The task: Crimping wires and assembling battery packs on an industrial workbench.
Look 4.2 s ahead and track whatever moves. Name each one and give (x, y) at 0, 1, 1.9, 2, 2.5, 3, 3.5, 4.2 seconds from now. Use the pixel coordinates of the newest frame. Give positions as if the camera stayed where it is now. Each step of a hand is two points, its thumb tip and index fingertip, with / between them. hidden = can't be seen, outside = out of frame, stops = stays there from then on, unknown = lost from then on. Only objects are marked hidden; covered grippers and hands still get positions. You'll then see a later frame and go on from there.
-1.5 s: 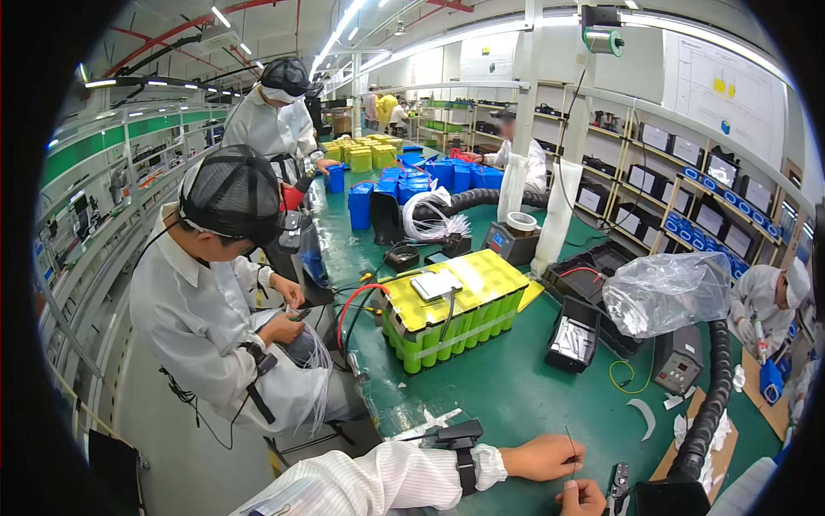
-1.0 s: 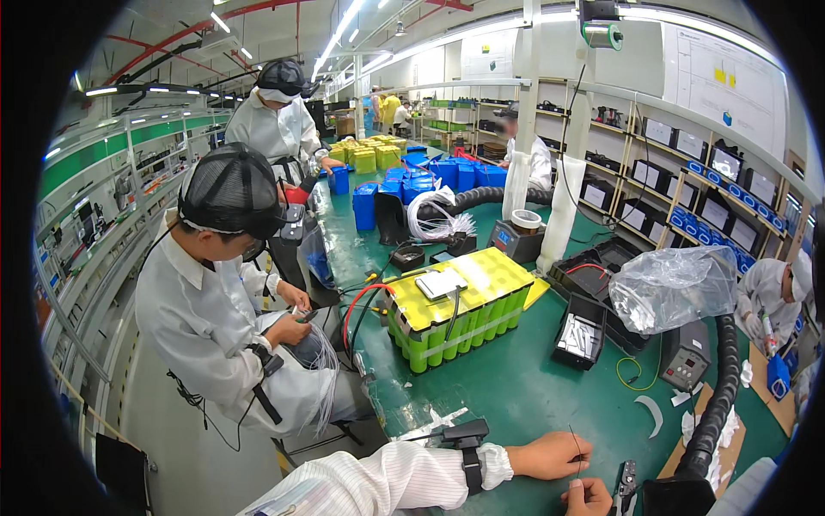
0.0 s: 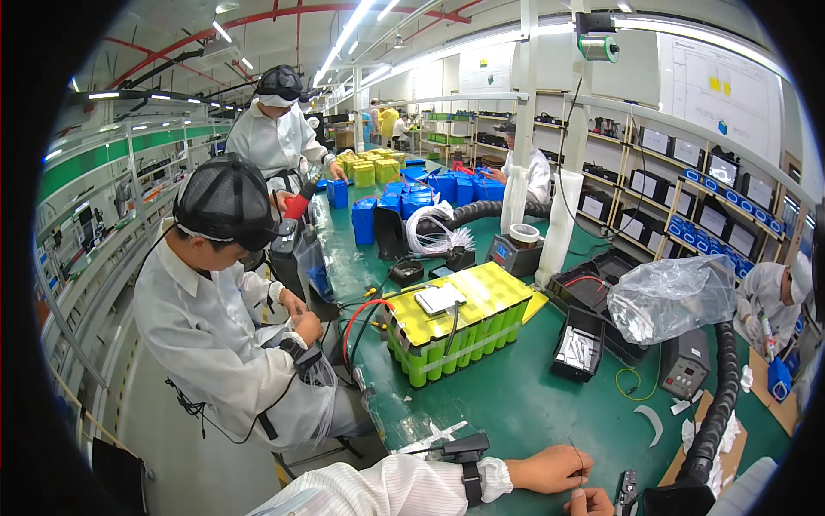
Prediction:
thin black wire: (580, 462) (578, 465) (570, 459) (579, 465) hidden hidden hidden (598, 447)
left hand: (582, 479)/(579, 475) (581, 481)/(577, 475) (580, 482)/(577, 476) (581, 482)/(581, 475) (567, 456)/(583, 441) unknown
right hand: (578, 492)/(573, 496) (578, 489)/(571, 494) (566, 495)/(565, 499) (579, 493)/(573, 498) (574, 472)/(572, 477) (549, 463)/(547, 465) (530, 468)/(527, 468) (586, 484)/(580, 490)

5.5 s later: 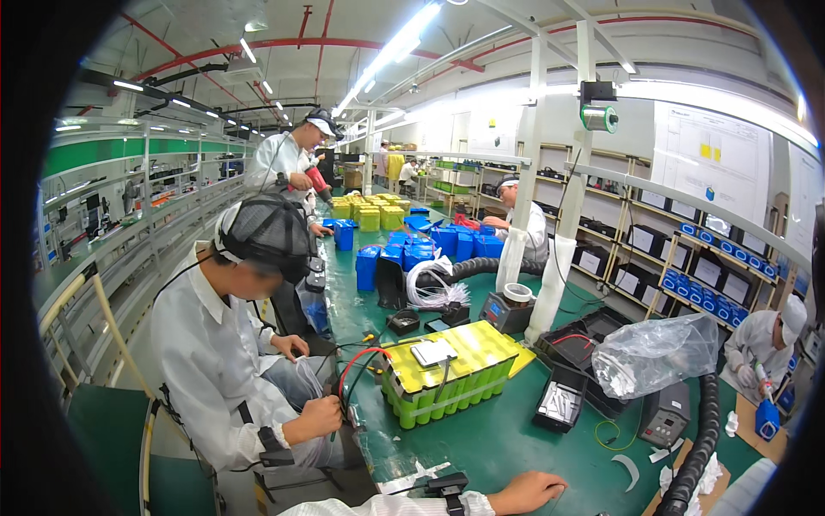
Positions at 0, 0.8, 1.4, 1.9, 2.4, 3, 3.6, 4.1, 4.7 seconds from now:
thin black wire: hidden (598, 511) (584, 493) (582, 495) (580, 505) outside (576, 508) stops
left hand: (570, 494)/(573, 491) (571, 514)/(565, 513) outside/(566, 513) outside/(565, 514) outside outside outside/(565, 513) stops

